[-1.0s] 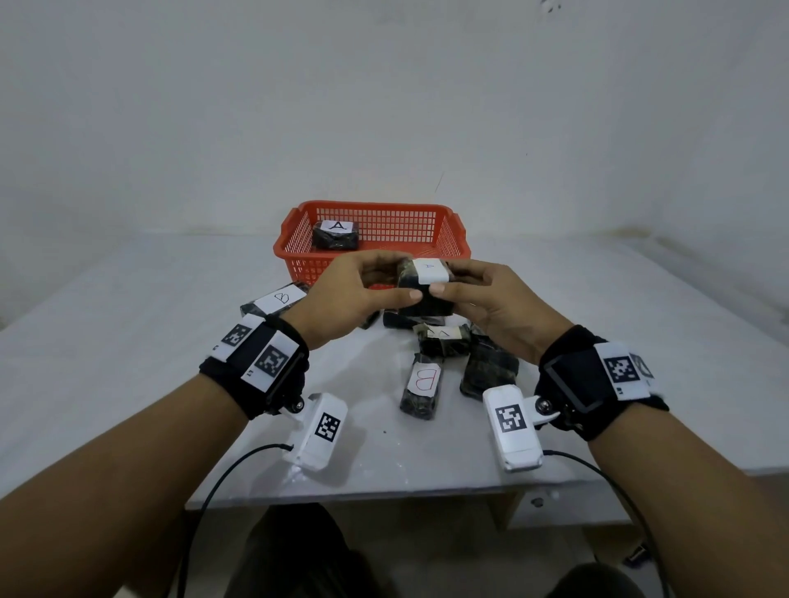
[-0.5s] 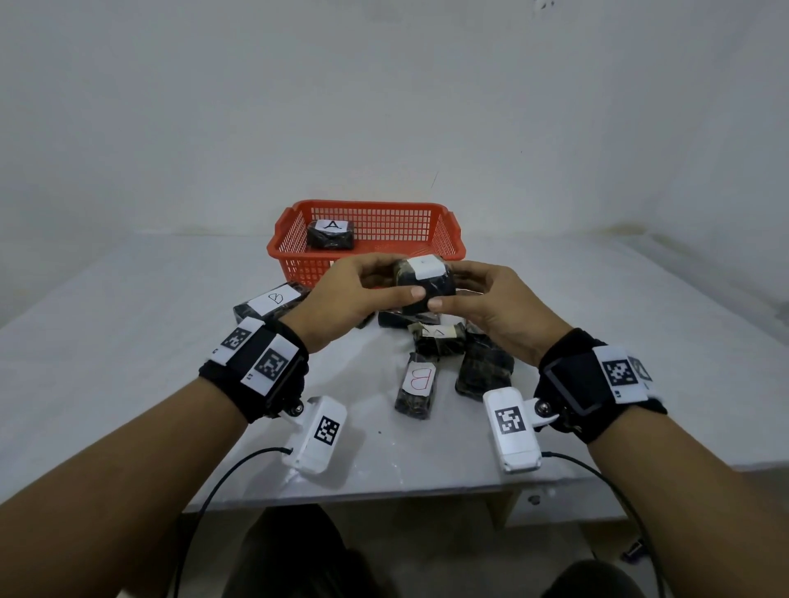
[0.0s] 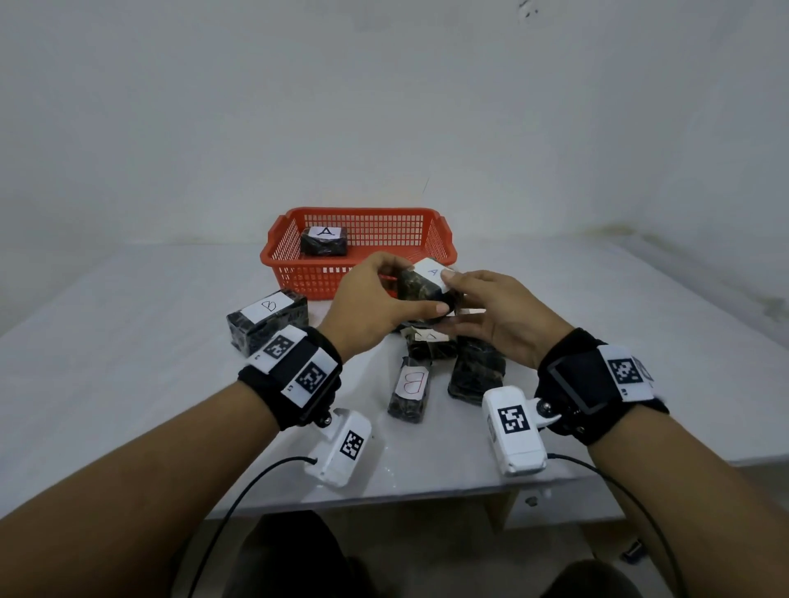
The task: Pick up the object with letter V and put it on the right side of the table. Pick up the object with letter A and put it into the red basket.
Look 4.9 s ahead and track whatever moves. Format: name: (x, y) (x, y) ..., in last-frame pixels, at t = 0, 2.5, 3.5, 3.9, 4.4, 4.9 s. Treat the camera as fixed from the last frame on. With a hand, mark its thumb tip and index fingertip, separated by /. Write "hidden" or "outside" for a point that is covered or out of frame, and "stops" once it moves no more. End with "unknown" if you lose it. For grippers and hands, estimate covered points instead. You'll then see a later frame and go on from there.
small dark wrapped block with white V label: (427, 285) (610, 278) stops
flat black wrapped package with white A label: (391, 318) (391, 318) (391, 318) (391, 318) (403, 310) (403, 290)
left hand: (444, 305)/(411, 270) (599, 264)/(579, 269) (349, 311)/(348, 292) (349, 328)/(359, 300) (385, 328)/(382, 308) (390, 305)/(384, 286)
right hand: (444, 273)/(441, 287) (636, 260)/(639, 268) (350, 306)/(364, 267) (366, 331)/(369, 297) (402, 323)/(404, 308) (401, 304)/(404, 283)

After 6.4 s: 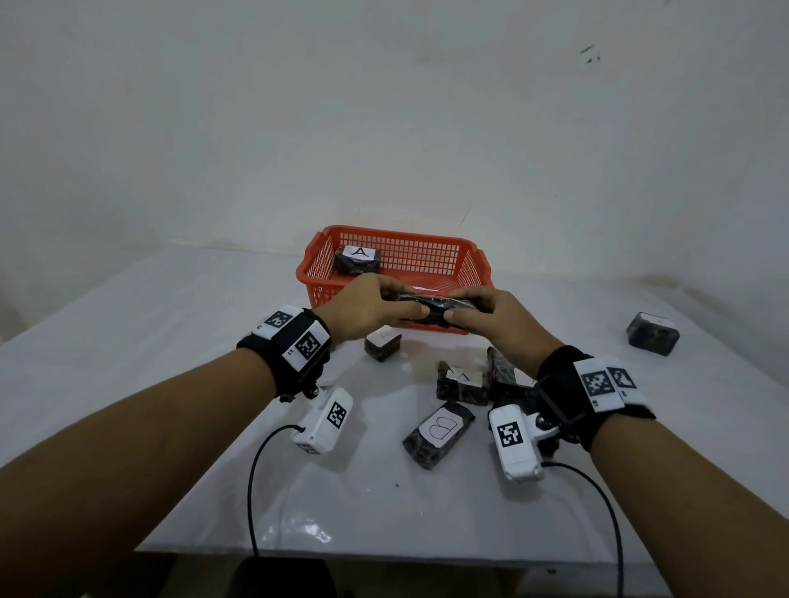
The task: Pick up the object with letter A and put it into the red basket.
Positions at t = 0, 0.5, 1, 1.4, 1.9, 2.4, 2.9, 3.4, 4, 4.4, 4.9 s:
flat black wrapped package with white A label: (435, 307) (435, 308) (440, 309) (437, 314) (445, 315) (453, 315) (452, 317) (452, 321) (457, 322) (460, 313) (457, 310)
left hand: (425, 309)/(423, 299) (430, 310)/(428, 297) (431, 306)/(429, 300) (425, 312)/(426, 308) (432, 329)/(432, 300) (437, 313)/(437, 301) (435, 305)/(436, 299) (434, 311)/(437, 302) (444, 316)/(443, 300) (443, 320)/(439, 294) (445, 313)/(438, 308)
right hand: (445, 313)/(447, 299) (446, 307)/(447, 300) (435, 318)/(445, 301) (448, 325)/(450, 308) (458, 315)/(461, 300) (467, 309)/(468, 299) (462, 322)/(460, 303) (472, 312)/(463, 305) (469, 311)/(468, 298) (477, 301)/(464, 309) (473, 308)/(467, 307)

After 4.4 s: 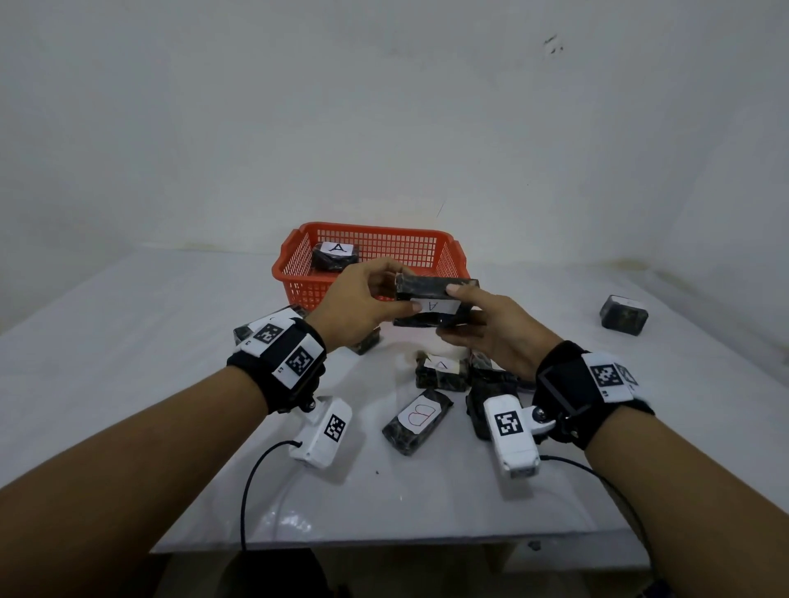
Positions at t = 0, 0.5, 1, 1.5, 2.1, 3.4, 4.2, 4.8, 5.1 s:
left hand: (417, 309)/(413, 284) (419, 302)/(413, 298) (421, 303)/(420, 299) (413, 302)/(412, 293) (418, 305)/(410, 286) (409, 299)/(413, 288) (416, 307)/(417, 284) (402, 324)/(408, 296) (404, 322)/(410, 296)
right hand: (450, 289)/(438, 297) (446, 296)/(442, 296) (435, 302)/(444, 296) (445, 308)/(442, 295) (435, 311)/(444, 289) (439, 324)/(436, 306) (448, 299)/(445, 287) stops

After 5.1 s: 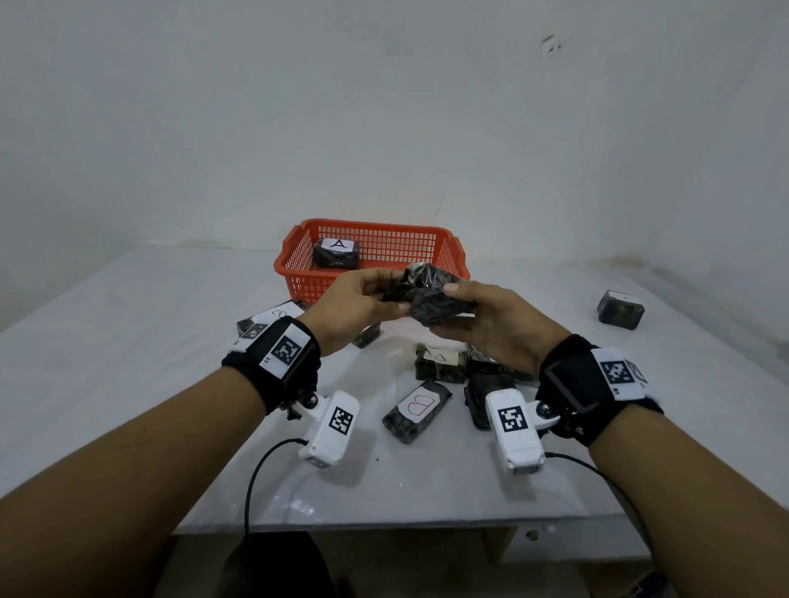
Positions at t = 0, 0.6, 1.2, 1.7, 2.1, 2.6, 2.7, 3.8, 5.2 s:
flat black wrapped package with white A label: (430, 293) (429, 303) (432, 305) (424, 306) (426, 308) (432, 313) (435, 312) (430, 300) (426, 304)
left hand: (403, 315)/(409, 290) (410, 303)/(414, 295) (429, 311)/(420, 300) (424, 323)/(418, 289) (429, 332)/(414, 284) (423, 347)/(416, 274) (431, 336)/(425, 274) (421, 288)/(422, 298) (424, 304)/(422, 298)
right hand: (444, 290)/(427, 287) (435, 300)/(424, 299) (445, 298)/(436, 297) (434, 321)/(434, 292) (432, 331)/(439, 287) (441, 300)/(433, 290) (443, 305)/(440, 286) (436, 287)/(434, 295) (443, 301)/(433, 292)

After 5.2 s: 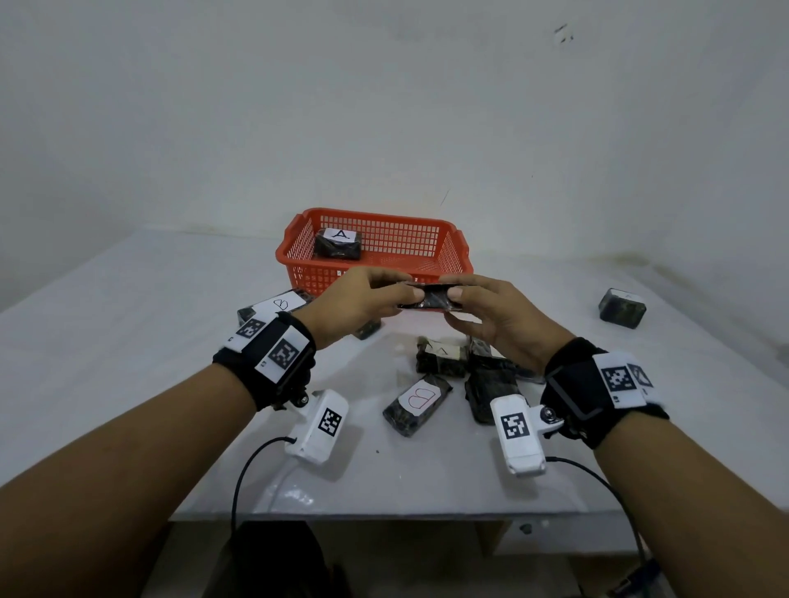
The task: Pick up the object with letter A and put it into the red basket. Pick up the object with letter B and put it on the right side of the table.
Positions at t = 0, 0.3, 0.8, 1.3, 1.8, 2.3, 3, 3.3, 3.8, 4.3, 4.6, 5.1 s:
flat black wrapped package with white A label: (432, 297) (432, 295) (418, 256) (399, 215) (391, 212) (386, 236) (388, 251) stops
left hand: (428, 297)/(426, 291) (426, 290)/(423, 306) (421, 213)/(416, 265) (402, 201)/(378, 221) (380, 205)/(365, 212) (383, 228)/(362, 230) (383, 246)/(367, 236) (380, 246)/(373, 241) (378, 177)/(372, 182) (360, 238)/(351, 231) (310, 302)/(292, 265) (287, 346)/(265, 326)
right hand: (448, 294)/(437, 285) (448, 287)/(433, 293) (432, 241)/(441, 239) (416, 212)/(423, 217) (403, 213)/(409, 217) (395, 234)/(403, 242) (394, 247)/(410, 247) (396, 249)/(409, 247) (400, 174)/(409, 163) (368, 246)/(380, 205) (334, 320)/(346, 261) (300, 342)/(299, 291)

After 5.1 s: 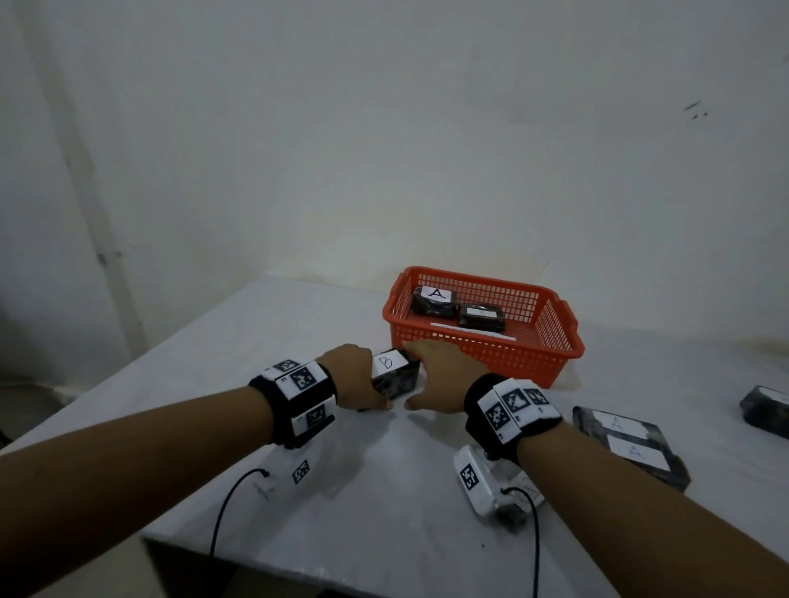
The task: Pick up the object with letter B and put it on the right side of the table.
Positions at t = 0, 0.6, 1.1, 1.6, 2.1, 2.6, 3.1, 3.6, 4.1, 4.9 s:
large dark wrapped block with black B label: (390, 374) (390, 363) (458, 352) (509, 370) (531, 375) (534, 374) (527, 377) (535, 374) (542, 385) (541, 383)
left hand: (389, 407)/(369, 382) (377, 380)/(377, 358) (448, 357)/(451, 345) (511, 377)/(507, 359) (546, 377)/(535, 365) (552, 376)/(537, 361) (527, 389)/(525, 363) (546, 375)/(533, 369) (548, 370)/(541, 380) (540, 397)/(535, 356)
right hand: (402, 404)/(403, 352) (405, 375)/(408, 336) (478, 355)/(481, 330) (529, 388)/(525, 360) (561, 369)/(549, 360) (560, 376)/(550, 362) (555, 399)/(551, 368) (575, 382)/(558, 373) (573, 384)/(558, 379) (581, 383)/(560, 380)

